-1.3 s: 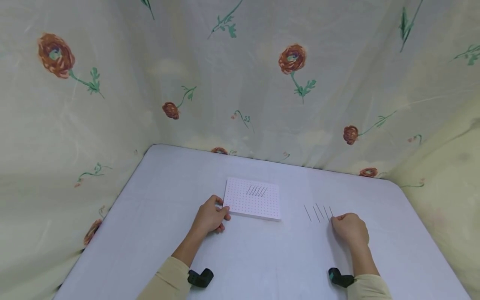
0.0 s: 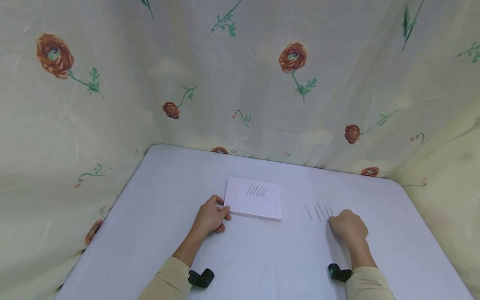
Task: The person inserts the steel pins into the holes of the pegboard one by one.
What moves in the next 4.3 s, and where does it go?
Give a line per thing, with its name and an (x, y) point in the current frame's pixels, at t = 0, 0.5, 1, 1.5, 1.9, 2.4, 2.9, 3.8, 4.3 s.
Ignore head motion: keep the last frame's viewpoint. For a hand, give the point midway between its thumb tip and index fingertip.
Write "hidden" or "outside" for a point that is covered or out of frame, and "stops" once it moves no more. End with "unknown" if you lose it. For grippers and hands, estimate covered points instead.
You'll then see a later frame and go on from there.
thin steel pin: (331, 212) (331, 212) (333, 211) (336, 212) (337, 212) (336, 205) (337, 202) stops
right hand: (337, 217) (336, 218) (336, 216) (342, 214) (342, 214) (343, 208) (343, 203) (337, 198) (330, 198)

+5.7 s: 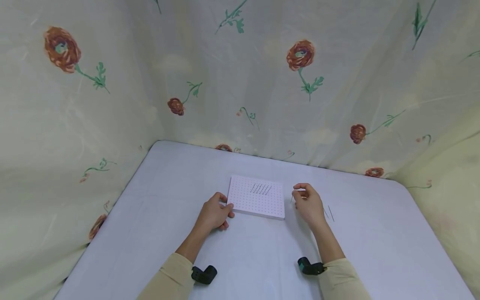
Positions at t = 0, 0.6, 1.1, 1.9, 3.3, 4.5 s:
thin steel pin: (297, 192) (275, 190) (272, 188) stops
right hand: (296, 187) (281, 184) (278, 182) (276, 184) (331, 203) (335, 217)

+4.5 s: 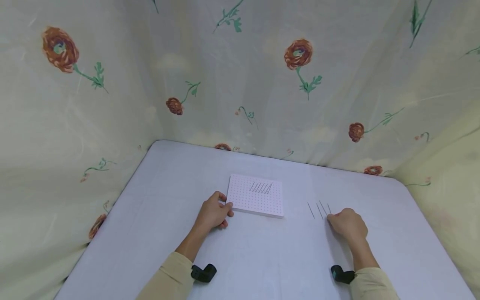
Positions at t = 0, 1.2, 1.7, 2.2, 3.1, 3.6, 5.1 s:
thin steel pin: (329, 209) (336, 205) (334, 201) (327, 198) (318, 202) (309, 196) (278, 191)
right hand: (334, 215) (339, 210) (339, 204) (332, 200) (323, 190) (312, 186) (284, 183)

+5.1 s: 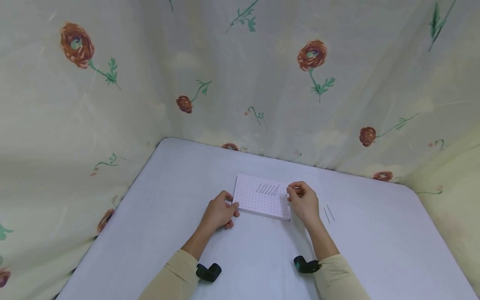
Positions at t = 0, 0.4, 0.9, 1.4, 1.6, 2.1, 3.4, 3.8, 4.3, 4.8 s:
right hand: (291, 185) (289, 185) (288, 185) (286, 187) (285, 188) (293, 186) (337, 216) (336, 220) stops

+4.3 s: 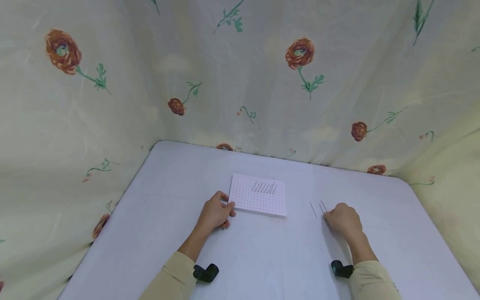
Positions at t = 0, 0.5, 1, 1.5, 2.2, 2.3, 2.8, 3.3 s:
thin steel pin: (324, 207) (325, 206) (333, 203) (328, 196) (326, 203) (327, 204) (324, 202) (311, 196)
right hand: (330, 212) (329, 215) (337, 209) (334, 198) (335, 194) (335, 192) (328, 188) (315, 185)

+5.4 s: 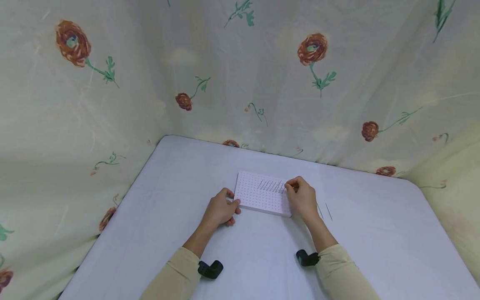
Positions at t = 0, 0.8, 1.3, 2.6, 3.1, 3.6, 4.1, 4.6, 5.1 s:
thin steel pin: (329, 212) (329, 212) hidden (330, 210) (330, 208) (332, 205) (334, 197) (332, 199) (329, 203)
right hand: (290, 182) (294, 186) (327, 197) (335, 220) (334, 217) (339, 209) (340, 199) (339, 198) (336, 195)

